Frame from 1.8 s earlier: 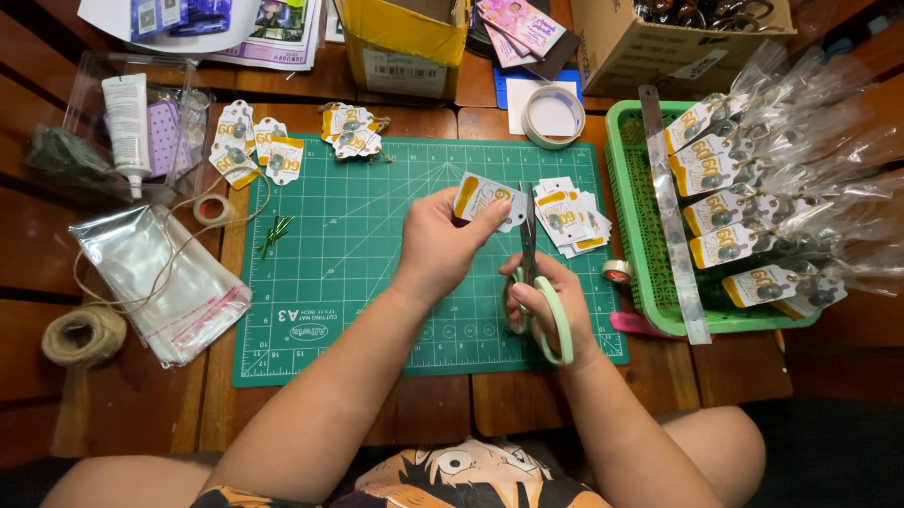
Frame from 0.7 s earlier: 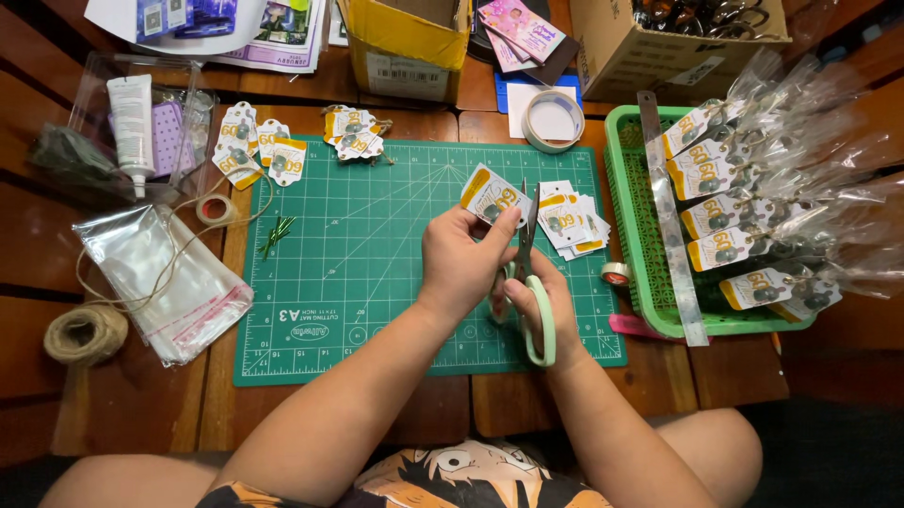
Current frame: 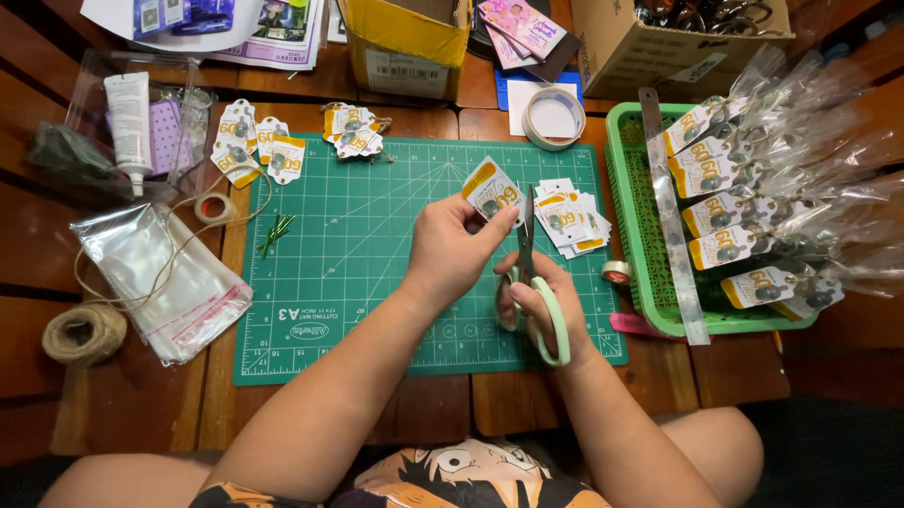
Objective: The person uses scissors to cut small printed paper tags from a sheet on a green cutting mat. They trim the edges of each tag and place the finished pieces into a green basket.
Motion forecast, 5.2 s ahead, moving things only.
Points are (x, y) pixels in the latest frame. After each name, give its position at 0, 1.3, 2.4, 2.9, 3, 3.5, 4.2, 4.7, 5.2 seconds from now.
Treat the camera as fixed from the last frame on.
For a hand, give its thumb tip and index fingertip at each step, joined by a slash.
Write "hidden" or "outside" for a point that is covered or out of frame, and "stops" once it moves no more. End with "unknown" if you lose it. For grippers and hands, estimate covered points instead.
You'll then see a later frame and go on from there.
white and yellow scalloped tag: (493, 193) (496, 195) (495, 204) (495, 204) (496, 204) (498, 209) stops

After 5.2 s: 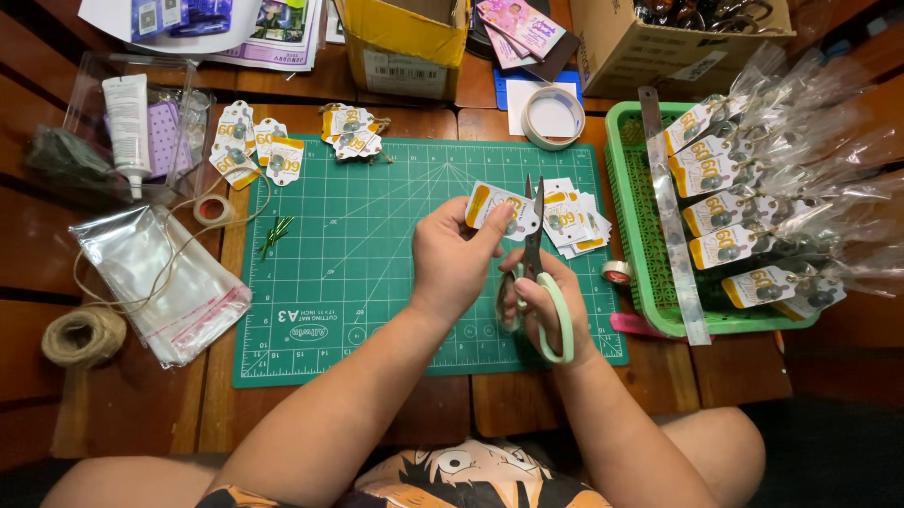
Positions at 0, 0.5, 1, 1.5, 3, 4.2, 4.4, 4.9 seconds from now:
mint-handled scissors: (533, 261) (529, 262) (524, 259) (526, 261) (520, 271) stops
white and yellow scalloped tag: (501, 212) (493, 204) (495, 200) (495, 198) (485, 201) (482, 204) (482, 201) (494, 219)
left hand: (508, 201)/(499, 225) (503, 197)/(492, 210) (507, 197)/(502, 225) (502, 199)/(499, 220) (496, 205)/(484, 223) (495, 208)/(482, 225) (498, 189)/(491, 199) (497, 196)/(495, 213)
right hand: (520, 284)/(504, 268) (517, 284)/(503, 270) (509, 277)/(497, 257) (513, 281)/(500, 261) (509, 294)/(498, 281) (496, 293)/(494, 284) (490, 291)/(489, 282) (492, 284)/(488, 272)

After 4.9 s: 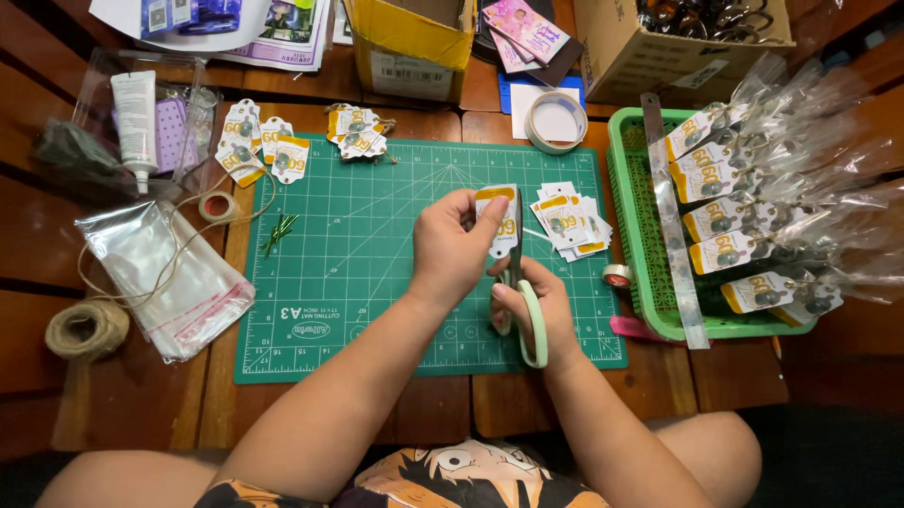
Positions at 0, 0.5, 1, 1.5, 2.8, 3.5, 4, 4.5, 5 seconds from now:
white and yellow scalloped tag: (497, 220) (498, 221) (501, 223) (516, 236) (512, 240) (502, 240) (495, 241) (491, 218) (497, 219)
left hand: (501, 198)/(499, 215) (501, 200)/(500, 215) (503, 201)/(502, 213) (523, 212)/(520, 227) (520, 219)/(517, 229) (508, 225)/(506, 234) (504, 228)/(499, 234) (507, 205)/(503, 216) (511, 208)/(510, 219)
right hand: (494, 285)/(490, 273) (493, 287)/(490, 278) (494, 290)/(492, 280) (506, 289)/(506, 274) (514, 291)/(512, 270) (517, 296)/(509, 274) (518, 299)/(508, 280) (503, 292)/(496, 271) (507, 291)/(499, 267)

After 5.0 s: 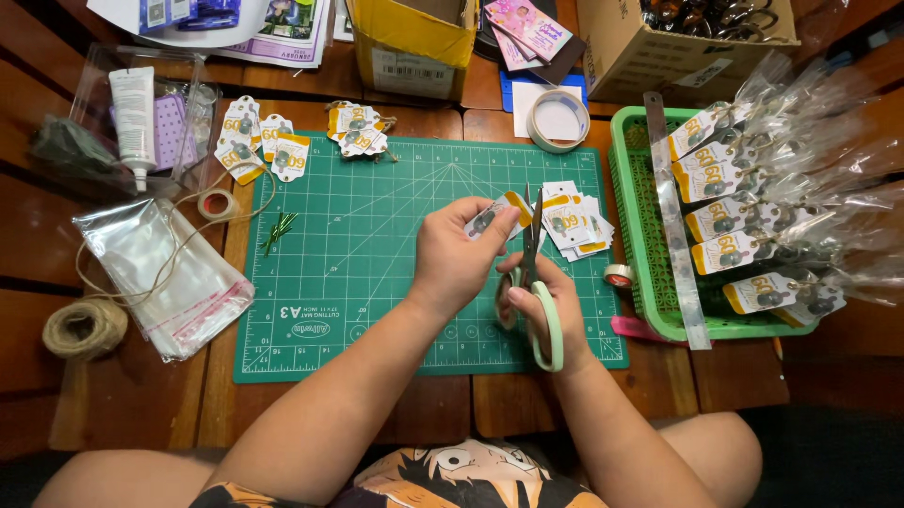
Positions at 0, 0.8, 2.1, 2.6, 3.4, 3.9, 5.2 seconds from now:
white and yellow scalloped tag: (500, 219) (494, 218) (491, 219) (488, 221) (485, 222) (489, 228) (497, 242)
left hand: (514, 208)/(513, 219) (510, 209)/(509, 220) (509, 213)/(506, 223) (506, 215)/(505, 224) (505, 219)/(502, 227) (510, 225)/(505, 231) (518, 239)/(514, 244)
right hand: (509, 291)/(501, 267) (516, 297)/(503, 275) (518, 300)/(506, 280) (516, 298)/(504, 282) (511, 295)/(506, 287) (511, 294)/(505, 284) (516, 298)/(505, 278)

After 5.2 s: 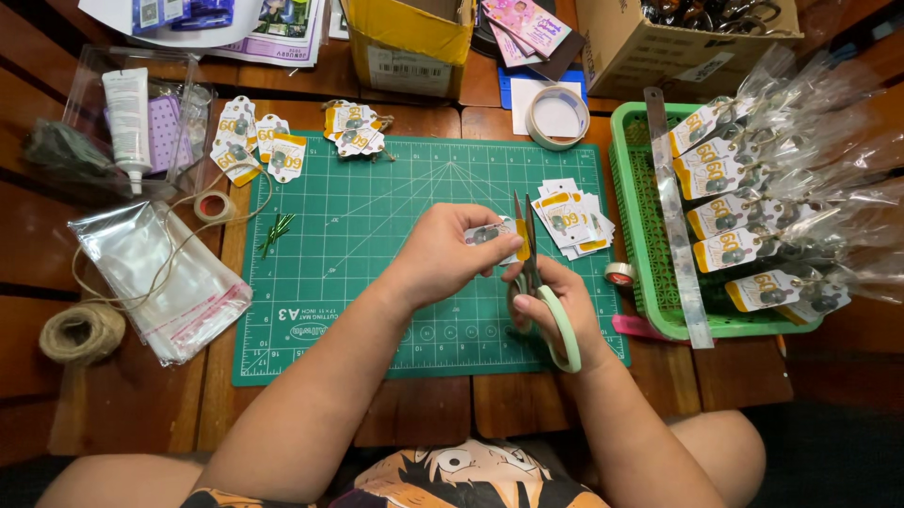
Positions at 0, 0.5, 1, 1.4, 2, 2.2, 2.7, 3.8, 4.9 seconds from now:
mint-handled scissors: (531, 275) (530, 278) (553, 276) (561, 287) (566, 274) (572, 274) (566, 275) (570, 281) (574, 277)
white and yellow scalloped tag: (496, 241) (488, 244) (462, 233) (350, 221) (304, 298) stops
curved white paper offcut: hidden hidden (505, 215) (505, 215) (505, 215) (505, 215) outside hidden hidden
thin tapered paper offcut: hidden hidden hidden (476, 241) (476, 241) (469, 185) outside hidden hidden
left hand: (517, 239)/(512, 245) (506, 246)/(502, 252) (473, 245)/(475, 241) (345, 229)/(347, 209) (432, 234)/(425, 209) (482, 229)/(475, 202) outside (537, 103)/(535, 105) (553, 229)/(565, 196)
right hand: (515, 299)/(504, 279) (516, 303)/(506, 286) (547, 302)/(526, 287) (569, 314)/(533, 301) (575, 302)/(541, 289) (581, 302)/(543, 289) (575, 306)/(540, 298) (578, 311)/(537, 296) (591, 303)/(541, 292)

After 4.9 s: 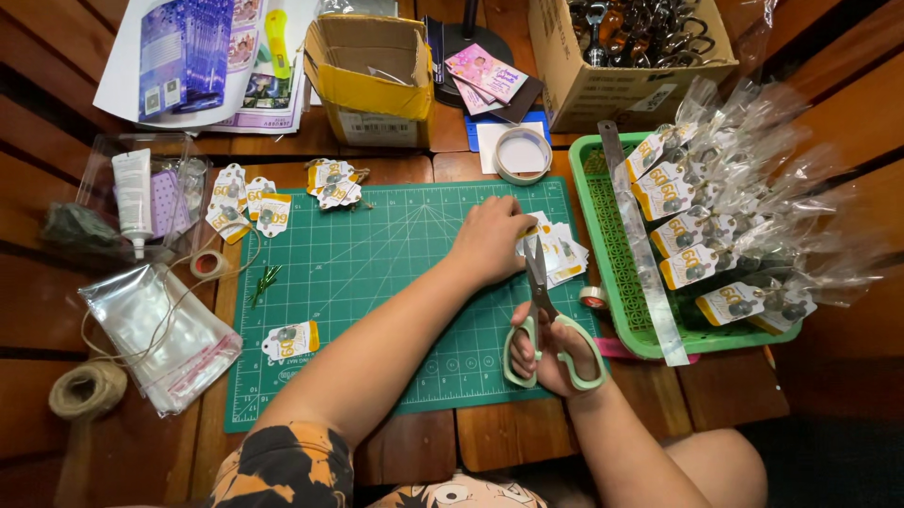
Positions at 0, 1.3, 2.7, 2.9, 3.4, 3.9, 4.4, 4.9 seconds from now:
mint-handled scissors: (541, 302) (543, 301) (473, 297) (476, 299) (482, 301) stops
white and yellow rectangular tag: (534, 230) (443, 229) (431, 248) (432, 249) (439, 250) stops
left hand: (525, 258)/(533, 226) (436, 225)/(437, 212) (442, 252)/(418, 226) (444, 255)/(420, 227) (450, 258)/(425, 229) stops
right hand: (558, 326)/(513, 319) (557, 326)/(515, 316) (456, 314)/(452, 295) (458, 317)/(455, 297) (463, 321)/(462, 303) (462, 318)/(459, 295) (465, 320)/(462, 298) (467, 322)/(463, 302)

